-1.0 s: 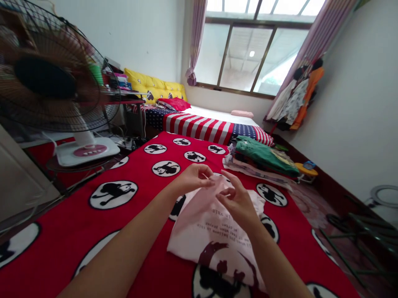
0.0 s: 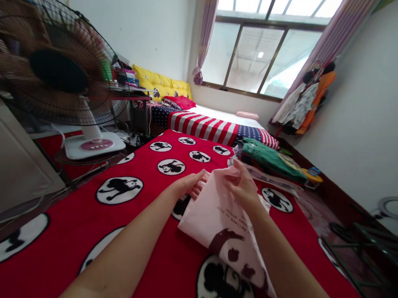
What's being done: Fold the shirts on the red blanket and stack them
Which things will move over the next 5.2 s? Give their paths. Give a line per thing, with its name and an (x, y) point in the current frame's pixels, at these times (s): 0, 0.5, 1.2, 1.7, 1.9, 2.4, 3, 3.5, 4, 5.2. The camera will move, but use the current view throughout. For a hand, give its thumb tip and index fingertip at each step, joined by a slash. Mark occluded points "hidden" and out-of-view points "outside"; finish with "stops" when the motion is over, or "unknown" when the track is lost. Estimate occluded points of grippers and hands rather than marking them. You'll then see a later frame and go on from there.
pink printed T-shirt: (226, 222) (231, 224) (228, 223) (232, 224) (231, 224) (228, 218) (229, 221) (230, 219) (229, 262) (224, 257)
right hand: (228, 180)/(233, 165) (270, 205)/(272, 201) (266, 210)/(264, 204) (264, 208)/(262, 200) (262, 205)/(262, 197) (262, 204)/(261, 191) (229, 222)/(230, 202) (258, 274)/(244, 265) outside (251, 238)/(252, 217)

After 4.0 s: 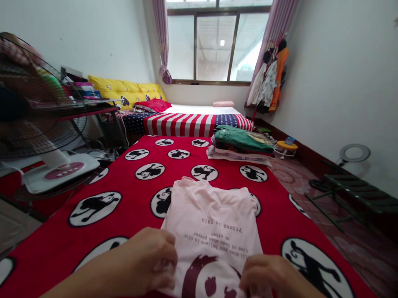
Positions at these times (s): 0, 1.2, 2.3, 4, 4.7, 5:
pink printed T-shirt: (211, 236) (210, 234) (214, 235) (223, 190) (220, 189) (219, 189)
left hand: (172, 267)/(174, 266) (201, 203)/(202, 187) (184, 184)/(183, 175) (160, 168)/(166, 167) (190, 216)/(181, 211) (182, 208)/(174, 209)
right hand: (246, 278)/(245, 284) (231, 210)/(231, 192) (244, 202)/(245, 189) (251, 174)/(246, 179) (230, 217)/(226, 212) (236, 213)/(234, 219)

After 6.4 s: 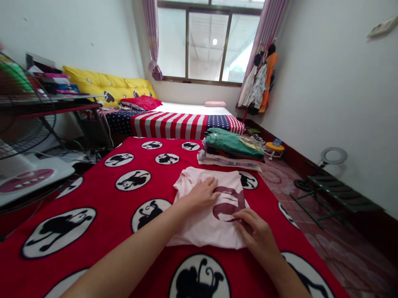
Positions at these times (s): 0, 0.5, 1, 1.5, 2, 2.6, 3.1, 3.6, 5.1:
left hand: (220, 193)/(220, 181) (212, 182)/(206, 171) (209, 181)/(204, 170) (209, 180)/(202, 170) unknown
right hand: (236, 221)/(233, 219) (237, 220)/(233, 219) (219, 185)/(224, 174) (225, 184)/(230, 174) unknown

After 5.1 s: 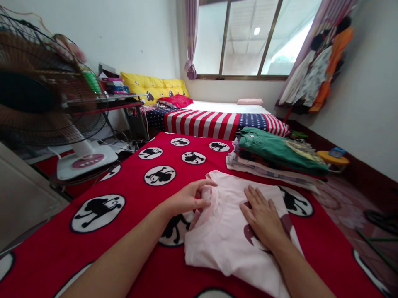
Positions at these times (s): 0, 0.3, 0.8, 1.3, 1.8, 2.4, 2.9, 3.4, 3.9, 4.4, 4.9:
left hand: (213, 204)/(217, 186) (207, 213)/(213, 200) (207, 242)/(218, 226) (202, 251)/(202, 234) (189, 261)/(194, 254) (213, 196)/(205, 196) (208, 182)/(205, 174) (227, 197)/(224, 179) (228, 198)/(229, 182) (221, 193)/(221, 180) (216, 183)/(218, 176)

